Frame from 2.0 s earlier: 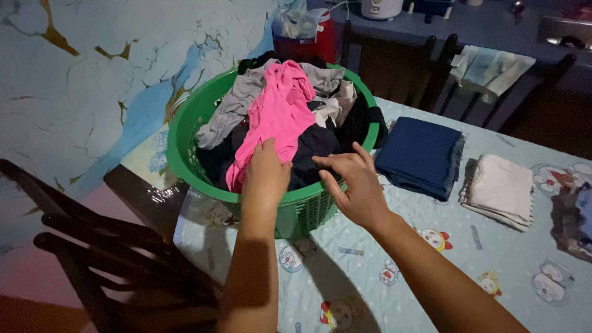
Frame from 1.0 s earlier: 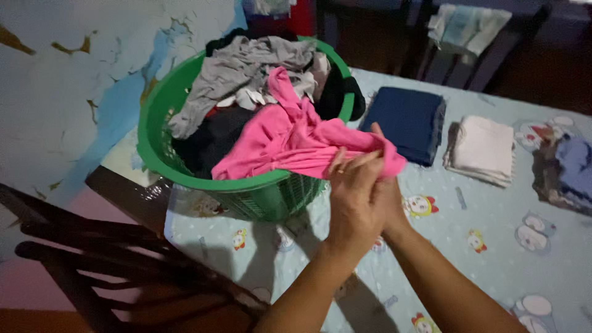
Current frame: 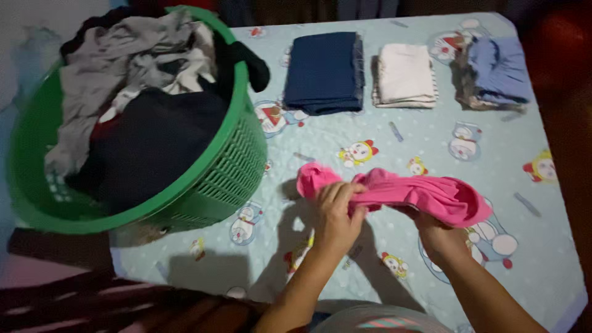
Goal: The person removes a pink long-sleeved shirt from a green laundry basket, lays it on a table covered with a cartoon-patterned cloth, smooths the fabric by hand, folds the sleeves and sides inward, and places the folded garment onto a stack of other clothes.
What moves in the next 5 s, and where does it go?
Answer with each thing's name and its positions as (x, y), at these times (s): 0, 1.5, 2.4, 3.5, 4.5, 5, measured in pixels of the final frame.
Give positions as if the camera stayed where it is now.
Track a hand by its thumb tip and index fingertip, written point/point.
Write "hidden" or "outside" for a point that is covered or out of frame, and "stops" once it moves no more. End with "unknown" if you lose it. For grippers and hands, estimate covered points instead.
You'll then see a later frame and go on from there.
pink long-sleeved shirt: (398, 192) (428, 241) (410, 230) (388, 226) (398, 206) (392, 203)
left hand: (363, 206)/(363, 191) (369, 187)/(374, 197) (350, 190)/(354, 191) (324, 195)/(326, 195) (311, 165)/(312, 160) (315, 197)/(318, 197)
right hand: (418, 196)/(411, 197) (511, 245)/(500, 246) (489, 234)/(491, 233) (430, 230)/(429, 237) (504, 191)/(503, 186) (474, 209)/(475, 207)

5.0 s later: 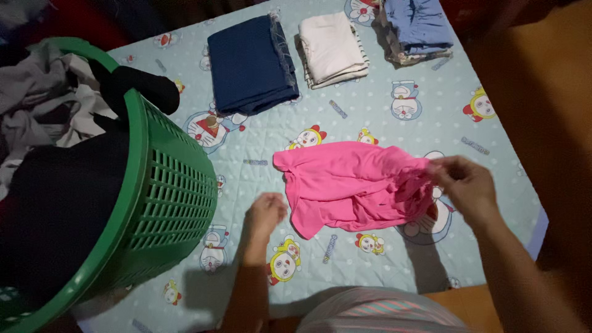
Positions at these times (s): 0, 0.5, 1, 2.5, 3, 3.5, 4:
pink long-sleeved shirt: (353, 185) (355, 186) (355, 185) (357, 173) (359, 173) (353, 171) (355, 178)
left hand: (278, 199)/(282, 198) (315, 220)/(305, 224) (302, 202)/(300, 205) (318, 194)/(306, 189) (322, 191)/(319, 197) (313, 189)/(314, 191) (290, 172)/(297, 177)
right hand: (431, 170)/(432, 167) (372, 208)/(389, 214) (392, 175)/(391, 180) (415, 158)/(408, 157) (387, 203)/(396, 198) (397, 172)/(392, 168) (417, 156)/(409, 160)

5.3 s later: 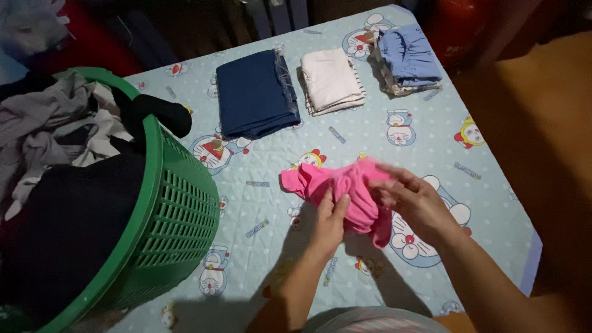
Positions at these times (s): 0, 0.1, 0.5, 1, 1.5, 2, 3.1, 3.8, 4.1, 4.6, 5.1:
pink long-sleeved shirt: (352, 192) (350, 194) (348, 193) (361, 195) (354, 195) (352, 195) (349, 197) (360, 195) stops
left hand: (345, 196)/(338, 182) (343, 196)/(340, 181) (351, 202)/(358, 200) (300, 189)/(314, 198) (350, 210)/(348, 201) (345, 209)/(341, 200) (356, 215)/(340, 202) (304, 189)/(301, 182) (290, 192)/(284, 187) (296, 191)/(289, 190) (341, 241)/(339, 224)
right hand: (388, 184)/(378, 170) (383, 191)/(371, 195) (374, 204)/(366, 196) (418, 172)/(402, 176) (394, 182)/(383, 188) (395, 185)/(386, 188) (384, 192)/(370, 194) (435, 171)/(426, 178) (436, 171)/(430, 178) (433, 182)/(425, 170) (400, 228)/(406, 244)

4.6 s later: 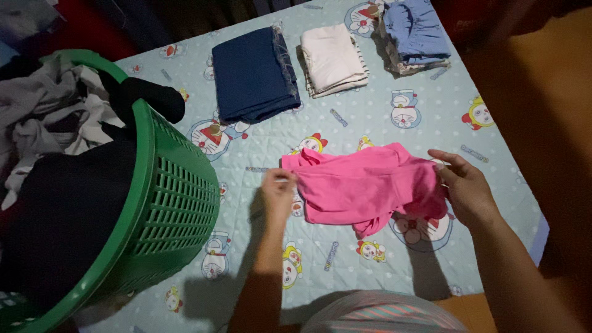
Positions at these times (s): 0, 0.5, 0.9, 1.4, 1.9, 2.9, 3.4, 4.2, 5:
pink long-sleeved shirt: (363, 187) (360, 185) (362, 184) (363, 176) (373, 174) (385, 160) (374, 182) (355, 178) (354, 174)
left hand: (296, 179)/(288, 178) (342, 228)/(341, 211) (339, 220)/(336, 213) (302, 182)/(300, 181) (317, 171)/(307, 154) (296, 152)/(296, 153) (275, 147)/(269, 144) (287, 192)/(272, 187) (276, 181)/(276, 181)
right hand: (437, 166)/(430, 154) (403, 214)/(410, 229) (407, 198)/(404, 214) (427, 174)/(408, 177) (423, 167)/(415, 157) (430, 176)/(442, 119) (443, 171)/(446, 119) (414, 185)/(412, 179) (410, 174)/(414, 178)

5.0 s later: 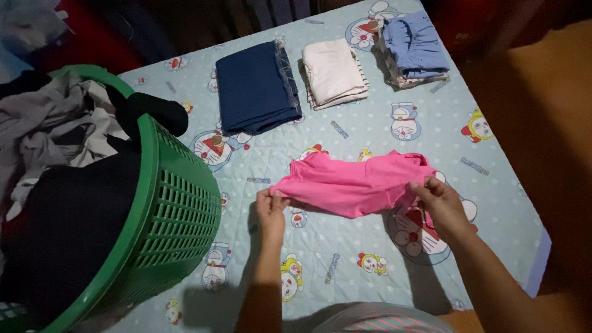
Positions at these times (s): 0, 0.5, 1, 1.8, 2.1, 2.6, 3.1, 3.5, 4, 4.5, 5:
pink long-sleeved shirt: (356, 184) (357, 184) (366, 188) (378, 186) (374, 217) (374, 259) (370, 219) (356, 197) (351, 187) stops
left hand: (278, 191)/(278, 190) (272, 187)/(270, 185) (322, 227)/(313, 200) (336, 194)/(337, 177) (326, 216)/(323, 205) (322, 261)/(317, 253) (295, 200)/(292, 197) (285, 158)/(282, 154) (294, 154)/(281, 141) (300, 200)/(294, 200) (316, 208)/(310, 212)
right hand: (412, 185)/(417, 189) (423, 179)/(419, 180) (439, 192)/(437, 190) (411, 186)/(414, 180) (415, 211)/(420, 212) (421, 248)/(428, 248) (432, 185)/(441, 189) (403, 140)/(403, 142) (390, 143)/(395, 130) (390, 195)/(386, 186) (385, 222)/(381, 197)

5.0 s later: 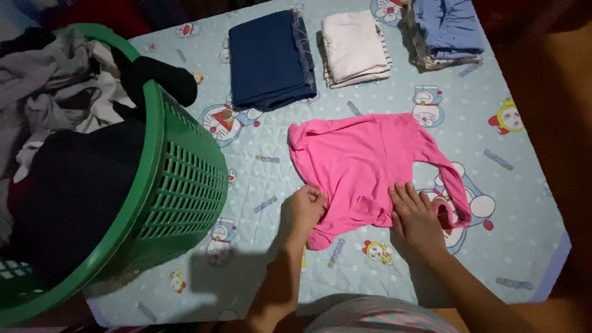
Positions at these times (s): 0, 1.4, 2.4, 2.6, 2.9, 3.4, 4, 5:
pink long-sleeved shirt: (363, 172) (362, 176) (357, 177) (358, 177) (356, 174) (359, 170) (357, 173) (356, 199)
left hand: (324, 194)/(317, 196) (332, 239)/(314, 241) (273, 216)/(273, 211) (272, 219)/(273, 214) (293, 222)/(280, 234) (277, 208)/(275, 208) (278, 195)/(262, 185) (283, 257)/(276, 248)
right hand: (395, 213)/(393, 187) (417, 224)/(426, 228) (455, 195)/(471, 192) (426, 219)/(427, 213) (401, 225)/(413, 225) (409, 190)/(415, 188) (405, 182)/(412, 181) (413, 255)/(413, 248)

